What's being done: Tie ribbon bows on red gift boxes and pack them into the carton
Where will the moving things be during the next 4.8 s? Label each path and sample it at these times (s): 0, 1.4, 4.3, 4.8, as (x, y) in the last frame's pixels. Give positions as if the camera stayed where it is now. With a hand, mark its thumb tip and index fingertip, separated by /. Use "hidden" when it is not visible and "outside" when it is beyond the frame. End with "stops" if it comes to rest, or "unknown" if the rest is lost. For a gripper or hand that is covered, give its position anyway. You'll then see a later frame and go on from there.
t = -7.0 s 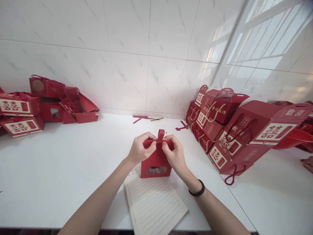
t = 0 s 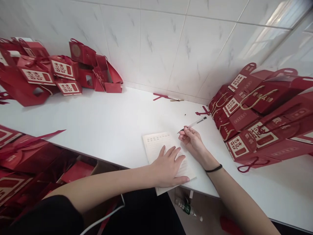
clear pen with black cap: (193, 124) (188, 137) (192, 130) (191, 131)
lined notepad: (165, 160) (170, 166) (177, 162) (177, 162)
left hand: (189, 182)/(184, 159) (187, 175)/(193, 171) unknown
right hand: (183, 127)/(184, 129) (172, 136)/(178, 140) (185, 121)/(182, 129) unknown

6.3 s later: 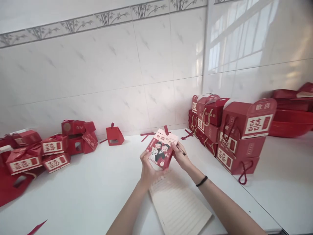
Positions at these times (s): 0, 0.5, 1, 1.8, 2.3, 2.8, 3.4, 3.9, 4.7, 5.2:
gift box with cartoon wedding couple: (161, 150) (170, 161) (169, 163) (168, 167) stops
clear pen with black cap: (180, 149) (184, 155) (181, 158) (177, 161) (178, 160) (180, 160) stops
left hand: (164, 167)/(150, 152) (161, 140)/(158, 142) (162, 146)/(155, 148) (163, 149)/(165, 146) (164, 149)/(162, 149) (163, 152)/(168, 148) (163, 152)/(168, 148) (164, 152)/(158, 141) (163, 153)/(160, 148) (164, 152)/(161, 147)
right hand: (172, 142)/(169, 142) (175, 144)/(178, 149) (170, 151)/(173, 147) (167, 154)/(170, 150) (168, 152)/(171, 150) stops

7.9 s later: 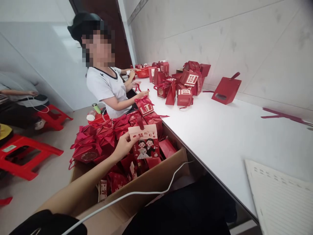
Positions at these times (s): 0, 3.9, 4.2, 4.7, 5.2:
gift box with cartoon wedding couple: (145, 145) (130, 173) (130, 170) hidden hidden
lined notepad: (284, 206) (284, 206) (284, 206) (299, 217) (290, 219)
left hand: (140, 136)/(140, 132) (136, 169)/(136, 160) (140, 166)/(139, 161) (250, 156)/(246, 159) (298, 172)/(291, 172)

